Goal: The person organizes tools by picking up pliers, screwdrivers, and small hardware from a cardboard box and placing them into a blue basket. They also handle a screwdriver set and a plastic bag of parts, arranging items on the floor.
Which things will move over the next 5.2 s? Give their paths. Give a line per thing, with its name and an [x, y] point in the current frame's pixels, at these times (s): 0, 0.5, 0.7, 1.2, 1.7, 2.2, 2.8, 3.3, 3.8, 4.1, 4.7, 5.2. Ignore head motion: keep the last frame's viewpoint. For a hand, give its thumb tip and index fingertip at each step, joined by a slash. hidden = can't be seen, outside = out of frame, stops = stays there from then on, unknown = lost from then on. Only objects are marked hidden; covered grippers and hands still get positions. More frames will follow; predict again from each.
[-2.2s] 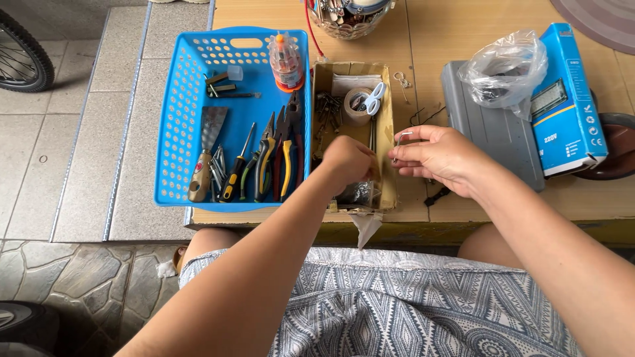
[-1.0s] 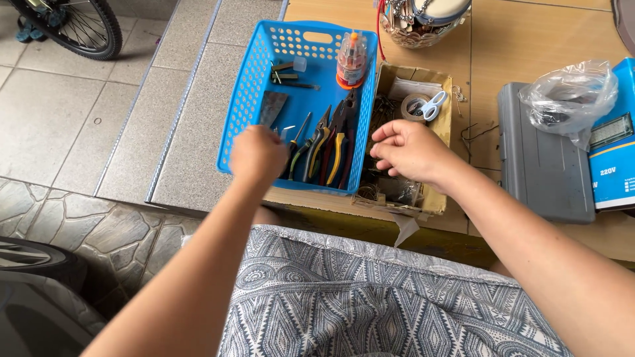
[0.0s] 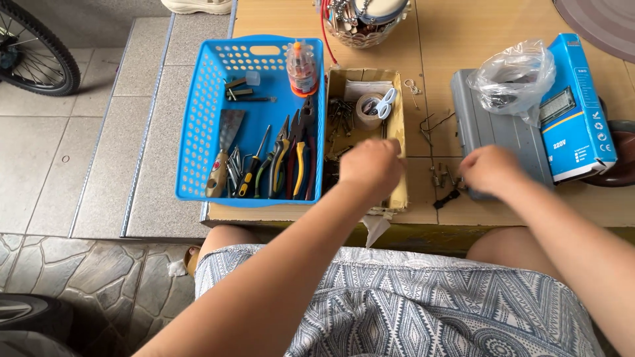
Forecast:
small metal socket: hidden hidden hidden hidden hidden [437, 172] hidden hidden hidden hidden hidden [408, 145]
small metal screws: [436, 176] [436, 176] [436, 176] [436, 172] [446, 144] [376, 149] [363, 160] [371, 161] [366, 161] [366, 160] [373, 136] [356, 152]
left hand: [402, 160]/[390, 158] [412, 171]/[400, 170] [412, 171]/[398, 171] [394, 159]/[387, 159] [388, 151]/[386, 153] [380, 122]/[390, 129] [368, 137]/[374, 141] [377, 138]/[383, 142] [373, 139]/[378, 144] [364, 145]/[377, 144] [367, 118]/[382, 121] [352, 129]/[367, 131]
right hand: [465, 170]/[463, 168] [447, 175]/[450, 163] [433, 182]/[446, 163] [428, 181]/[446, 170] [440, 146]/[437, 146] [448, 117]/[445, 117] [437, 173]/[448, 172] [451, 158]/[453, 152] [443, 135]/[442, 140] [448, 145]/[451, 143] [393, 129]/[392, 135] [390, 121]/[381, 125]

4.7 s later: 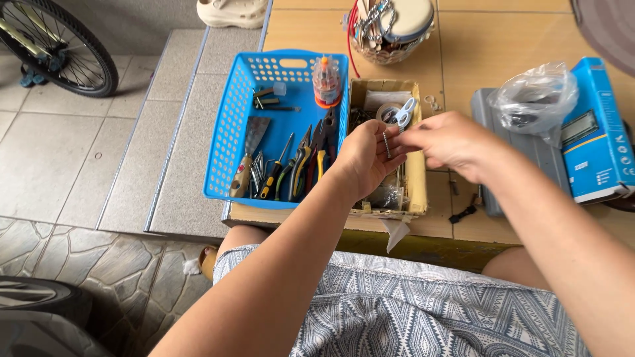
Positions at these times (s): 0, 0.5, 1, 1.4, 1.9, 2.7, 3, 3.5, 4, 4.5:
small metal socket: hidden [420, 154] [412, 163] [424, 157] [402, 138] [369, 143] [361, 142] [374, 147] [401, 156] hidden
small metal screws: [386, 145] [369, 159] [362, 169] hidden hidden hidden hidden hidden hidden hidden
left hand: [381, 127]/[396, 130] [366, 137]/[381, 140] [359, 154]/[369, 153] [359, 116]/[361, 122] [405, 148]/[394, 138] [368, 152]/[371, 155] [360, 152]/[365, 156] [371, 157]/[367, 151] [380, 178]/[383, 169] [384, 201]/[380, 204]
right hand: [406, 138]/[404, 144] [403, 131]/[394, 134] [413, 142]/[401, 145] [429, 137]/[414, 140] [412, 126]/[395, 128] [406, 138]/[393, 135] [396, 124]/[388, 123] [388, 136]/[380, 136] [406, 143]/[406, 145] [409, 168]/[407, 170]

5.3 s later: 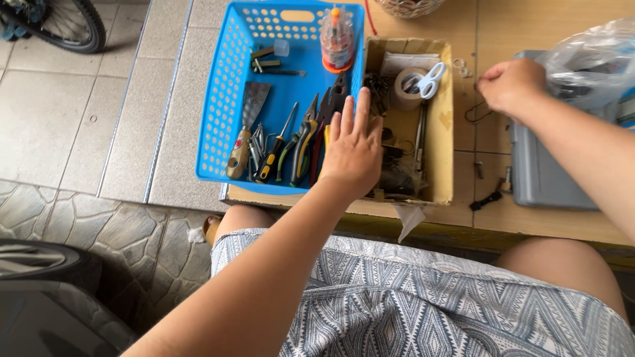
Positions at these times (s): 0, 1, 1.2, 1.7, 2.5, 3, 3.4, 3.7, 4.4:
clear plastic bag of parts: [590, 74] [590, 74] [590, 74] [590, 74] [590, 74] [590, 74] [591, 109] [600, 99] [600, 99]
small white looped tie: [462, 68] [502, 72] [527, 78] [498, 115] hidden hidden hidden hidden hidden
blue cardboard product box: [627, 109] [627, 109] [627, 109] [627, 109] [627, 109] [627, 109] outside outside outside
left hand: [375, 141]/[377, 113] [386, 144]/[382, 125] [405, 136]/[401, 123] [402, 149]/[407, 141] [403, 135]/[410, 130] [417, 131]/[427, 128] [425, 134]/[436, 131] [427, 140]/[439, 133] [416, 125]/[421, 121]
right hand: [480, 84]/[485, 83] [492, 83]/[487, 88] [511, 88]/[503, 92] [491, 121]/[492, 121] [478, 115]/[475, 112] [582, 67]/[580, 69] [593, 124]/[583, 117] [486, 120]/[484, 112] [484, 105]/[479, 109]

